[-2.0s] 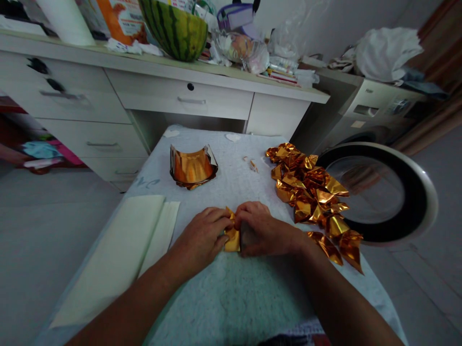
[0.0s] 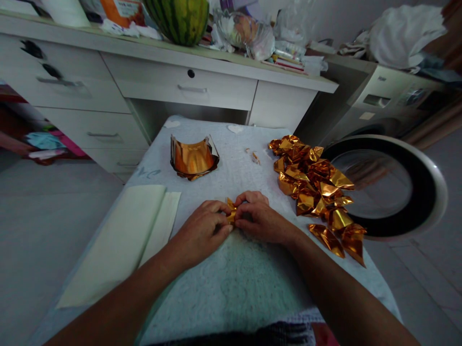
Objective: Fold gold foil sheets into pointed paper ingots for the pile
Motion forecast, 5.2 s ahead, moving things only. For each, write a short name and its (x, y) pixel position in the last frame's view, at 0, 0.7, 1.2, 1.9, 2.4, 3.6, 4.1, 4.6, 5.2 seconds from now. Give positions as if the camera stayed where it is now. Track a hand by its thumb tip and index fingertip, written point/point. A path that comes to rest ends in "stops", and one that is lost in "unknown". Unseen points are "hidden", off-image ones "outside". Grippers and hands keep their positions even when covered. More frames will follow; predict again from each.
left hand: (231, 227)/(230, 237) (225, 231)/(220, 236) (224, 235)/(229, 227) (226, 229)/(228, 225) (227, 231)/(228, 225) (227, 230)/(229, 222) (227, 230)/(228, 227) (226, 231)/(226, 226) (225, 233)/(226, 227)

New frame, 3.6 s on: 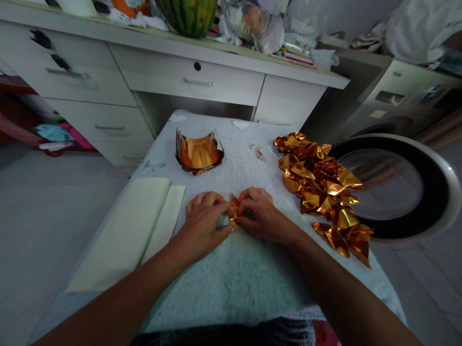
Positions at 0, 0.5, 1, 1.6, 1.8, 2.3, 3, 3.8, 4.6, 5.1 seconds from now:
folded gold foil sheet: (234, 212) (234, 212) (234, 212) (234, 211) (235, 213) (236, 215) (234, 207) (226, 201) (225, 205) (227, 207)
left hand: (231, 226)/(232, 218) (231, 225)/(232, 222) (230, 226)/(230, 221) (228, 228)/(230, 222) (227, 228)/(229, 221) (227, 229)/(230, 221) (225, 219)/(231, 219) (220, 205)/(220, 207) (218, 202)/(228, 201) (222, 207)/(226, 205)
right hand: (238, 219)/(240, 220) (237, 218)/(241, 220) (238, 218)/(241, 219) (234, 223)/(242, 216) (239, 219)/(243, 214) (250, 214)/(236, 207) (243, 212)/(236, 207) (246, 206)/(232, 198) (235, 217)/(232, 215) (235, 214)/(232, 213)

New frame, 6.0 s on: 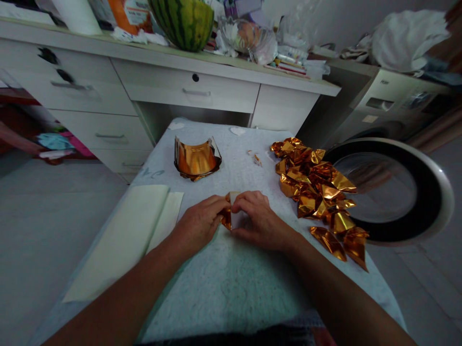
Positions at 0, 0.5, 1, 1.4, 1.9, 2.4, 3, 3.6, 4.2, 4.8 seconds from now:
left hand: (221, 216)/(233, 214) (219, 214)/(224, 204) (222, 210)/(232, 208) (222, 218)/(234, 207) (222, 219)/(232, 218) (223, 223)/(223, 227) (222, 225)/(223, 228) (223, 226)/(224, 227) (220, 223)/(226, 227) (224, 225)/(225, 226)
right hand: (233, 233)/(233, 216) (240, 229)/(238, 229) (227, 225)/(227, 229) (238, 231)/(234, 229) (232, 224)/(230, 226) (230, 222)/(232, 224) (230, 222)/(232, 223) (233, 219)/(230, 219) (233, 219)/(231, 217) (227, 224)/(230, 218)

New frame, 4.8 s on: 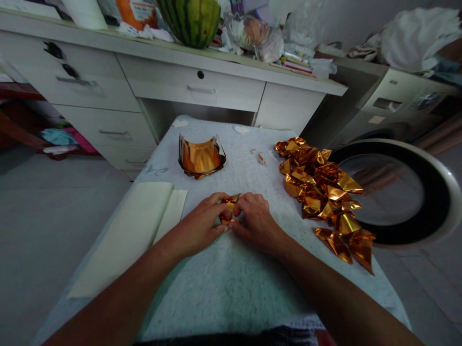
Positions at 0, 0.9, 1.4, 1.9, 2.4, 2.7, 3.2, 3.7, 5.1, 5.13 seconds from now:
folded gold foil sheet: (230, 210) (230, 210) (233, 210) (230, 211) (236, 198) (236, 197) (231, 203) (231, 204) stops
left hand: (228, 224)/(230, 225) (225, 225)/(229, 226) (230, 220)/(230, 226) (228, 220)/(222, 205) (229, 209)/(226, 197) (225, 200)/(228, 200) (219, 198)/(223, 199) (220, 204)/(228, 204) (230, 226)/(234, 222) (230, 225)/(234, 222)
right hand: (231, 223)/(234, 217) (248, 212)/(249, 204) (240, 200)/(239, 203) (247, 207)/(243, 207) (249, 201)/(250, 202) (251, 202)/(249, 202) (245, 212)/(241, 214) (238, 226)/(237, 218) (246, 225)/(241, 222) (246, 225)/(241, 222)

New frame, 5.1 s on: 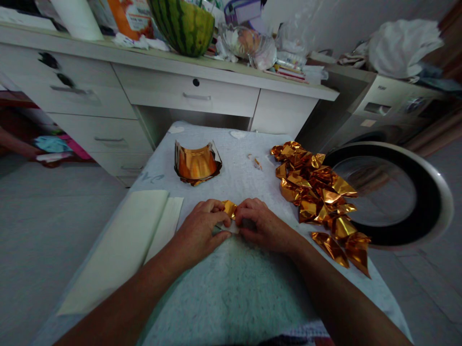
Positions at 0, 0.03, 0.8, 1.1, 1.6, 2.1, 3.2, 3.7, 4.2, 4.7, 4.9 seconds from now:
left hand: (226, 233)/(231, 229) (227, 232)/(231, 229) (226, 228)/(230, 231) stops
right hand: (243, 231)/(238, 229) (242, 231)/(238, 229) (241, 227)/(237, 225) (238, 224)/(237, 219) (243, 218)/(236, 217) (238, 223)/(234, 224) (240, 222)/(234, 224) (241, 221)/(234, 224) (239, 222)/(233, 224) (238, 219)/(232, 225) (237, 223)/(233, 224)

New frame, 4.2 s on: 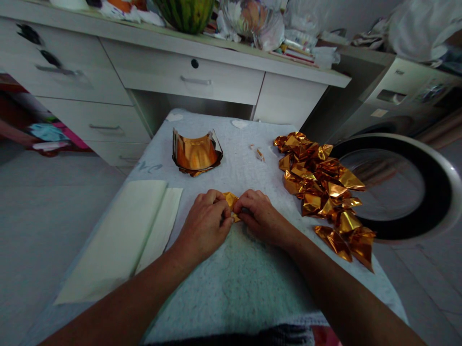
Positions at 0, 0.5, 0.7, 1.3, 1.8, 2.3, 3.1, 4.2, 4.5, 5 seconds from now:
left hand: (228, 217)/(229, 222) (229, 217)/(233, 218) (229, 218)/(233, 219) (224, 220)/(232, 218) (222, 221)/(232, 218) (224, 221)/(232, 217) (211, 198)/(217, 196) (217, 207)/(219, 207) (217, 209)/(223, 211) (225, 216)/(226, 213)
right hand: (240, 214)/(234, 216) (239, 211)/(234, 217) (238, 215)/(234, 216) (235, 218)/(234, 215) (245, 217)/(233, 216) (239, 224)/(234, 216) (235, 220)/(234, 218) (242, 214)/(239, 220) (246, 213)/(240, 218) (251, 209)/(245, 212)

